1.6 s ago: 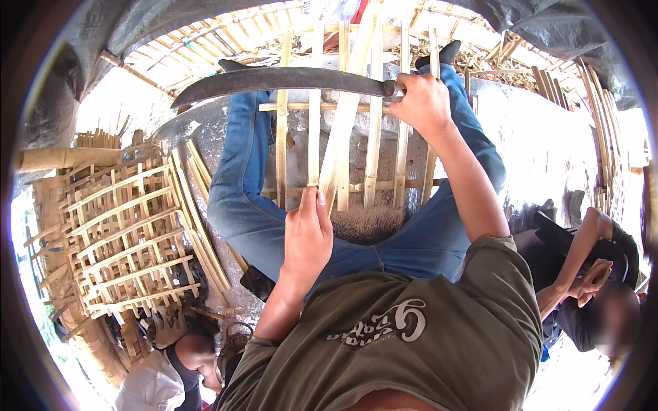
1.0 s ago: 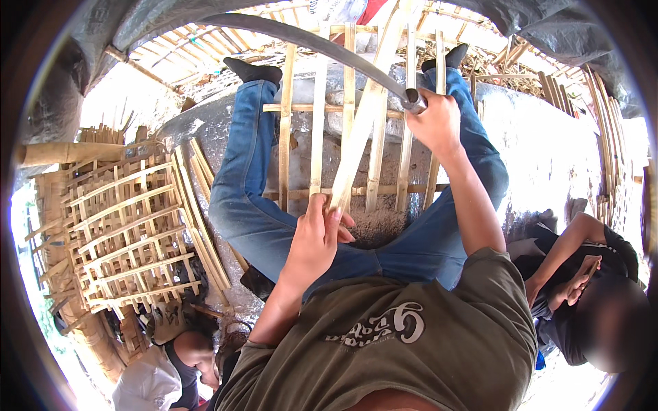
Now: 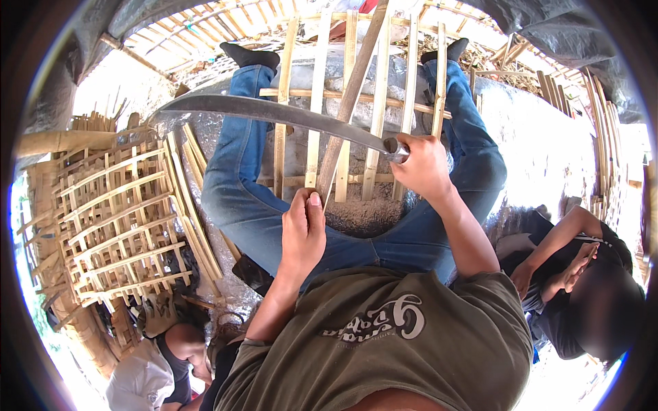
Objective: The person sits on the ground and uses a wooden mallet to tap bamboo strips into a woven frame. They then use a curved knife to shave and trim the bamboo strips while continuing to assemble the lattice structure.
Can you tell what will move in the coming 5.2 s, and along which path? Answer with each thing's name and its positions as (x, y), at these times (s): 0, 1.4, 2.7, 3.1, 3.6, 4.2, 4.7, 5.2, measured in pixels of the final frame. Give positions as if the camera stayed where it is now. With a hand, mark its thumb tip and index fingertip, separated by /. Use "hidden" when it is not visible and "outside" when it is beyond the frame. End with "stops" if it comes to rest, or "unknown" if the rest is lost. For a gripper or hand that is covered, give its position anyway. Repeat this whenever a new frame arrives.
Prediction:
long machete knife: (300, 118) (303, 89) (371, 80) (288, 166) (315, 74) (288, 110) (308, 67) (365, 3)
long loose bamboo strip: (347, 106) (344, 101) (346, 121) (348, 120) (346, 121) (327, 103) (344, 106) (351, 117)
left hand: (315, 195)/(318, 204) (329, 192)/(323, 196) (321, 190)/(336, 201) (336, 193)/(335, 203) (335, 191)/(337, 206) (319, 182)/(319, 196) (325, 194)/(324, 205) (324, 204)/(319, 207)
right hand: (399, 157)/(396, 145) (403, 117)/(399, 111) (396, 111)/(404, 114) (374, 171)/(376, 162) (401, 111)/(401, 106) (396, 96)/(394, 88) (413, 83)/(415, 77) (435, 57)/(438, 56)

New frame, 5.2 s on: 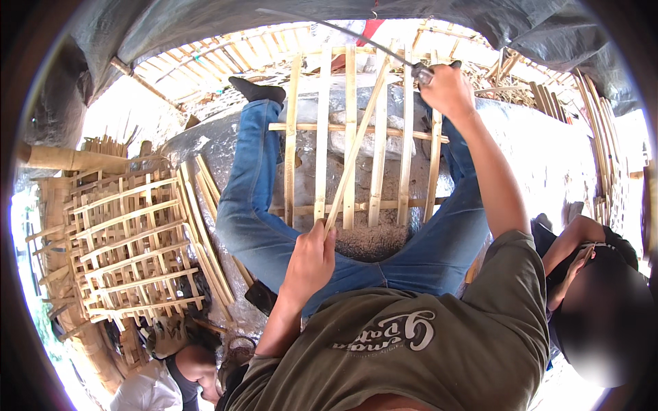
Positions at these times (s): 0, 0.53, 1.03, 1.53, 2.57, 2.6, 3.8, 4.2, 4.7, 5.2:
long machete knife: (362, 38) (417, 47) (424, 63) (388, 91) (423, 74) (419, 72) (403, 130) (397, 140) (416, 139) (423, 127)
long loose bamboo strip: (355, 149) (352, 144) (343, 152) (357, 156) (363, 171) (362, 172) (327, 125) (325, 121) (324, 131) (322, 167)
left hand: (333, 230)/(328, 234) (327, 244)/(324, 244) (345, 235)/(338, 237) (358, 240)/(350, 237) (335, 240)/(334, 254) (334, 240)/(332, 253) (335, 181)/(355, 173) (351, 185)/(374, 176) (325, 177)/(325, 159) (215, 141)/(230, 105)
right hand: (429, 85)/(432, 84) (455, 86)/(463, 84) (433, 116)/(444, 128) (400, 165)/(408, 172) (415, 137)/(428, 144) (415, 135)/(428, 142) (385, 192)/(374, 195) (383, 226)/(369, 214) (399, 228)/(383, 226) (440, 224)/(423, 222)

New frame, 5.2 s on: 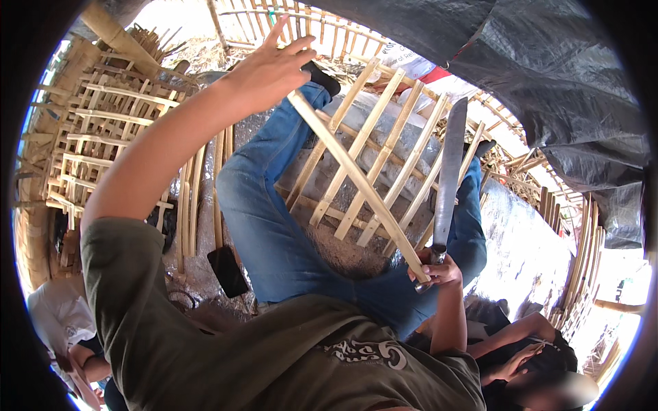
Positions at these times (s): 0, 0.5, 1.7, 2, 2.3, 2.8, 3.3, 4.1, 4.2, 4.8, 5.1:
long machete knife: (448, 183) (443, 192) (335, 164) (324, 170) (317, 187) (342, 173) (399, 126) (363, 148) (370, 142) (448, 100) (376, 118)
long loose bamboo strip: (355, 173) (335, 230) (403, 155) (401, 157) (403, 162) (405, 168) (407, 182) (423, 166) (417, 164) (404, 182) (400, 164)
left hand: (272, 95)/(304, 73) (245, 197)/(235, 197) (366, 219)/(354, 220) (363, 224)/(350, 228) (361, 227)/(350, 232) (363, 240)/(351, 252) (362, 246)/(347, 250) (364, 240)/(353, 241) (360, 236)/(349, 238) (340, 244)/(332, 245) (347, 233)/(337, 235)
right hand: (425, 269)/(408, 262) (439, 278)/(419, 264) (373, 227)/(384, 228) (378, 229)/(387, 226) (388, 230)/(391, 225) (405, 230)/(408, 222) (440, 200)/(442, 193) (446, 194)/(449, 188) (443, 193)/(448, 186) (485, 161)/(487, 159) (439, 173)/(441, 168)

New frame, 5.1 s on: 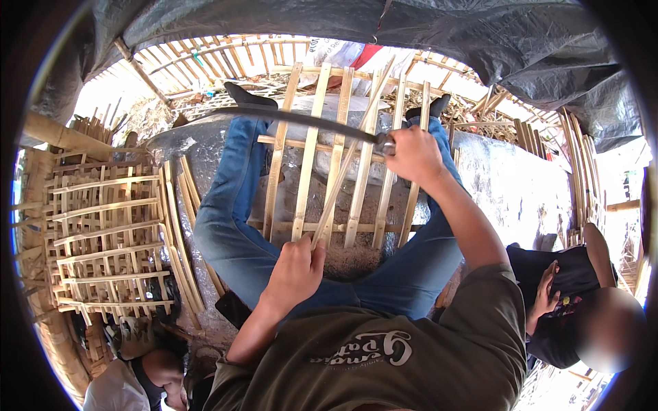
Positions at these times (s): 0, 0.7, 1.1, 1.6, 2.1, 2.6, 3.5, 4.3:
long machete knife: (314, 122) (349, 80) (386, 46) (326, 87) (403, 64) (437, 56) (447, 103) (303, 189)
long loose bamboo strip: (349, 159) (346, 178) (341, 184) (335, 160) (343, 175) (329, 167) (336, 175) (353, 154)
left hand: (322, 245)/(314, 250) (314, 271)/(310, 274) (307, 261)/(300, 264) (306, 251)/(297, 254) (300, 268)/(292, 272) (308, 250)/(309, 250) (328, 219)/(330, 228) (332, 222)/(332, 234)
right hand: (395, 150)/(396, 145) (419, 114)/(424, 108) (420, 96)/(427, 93) (393, 126)/(397, 122) (437, 111)/(444, 111) (425, 114)/(432, 127) (424, 155)/(426, 167) (383, 204)/(385, 195)

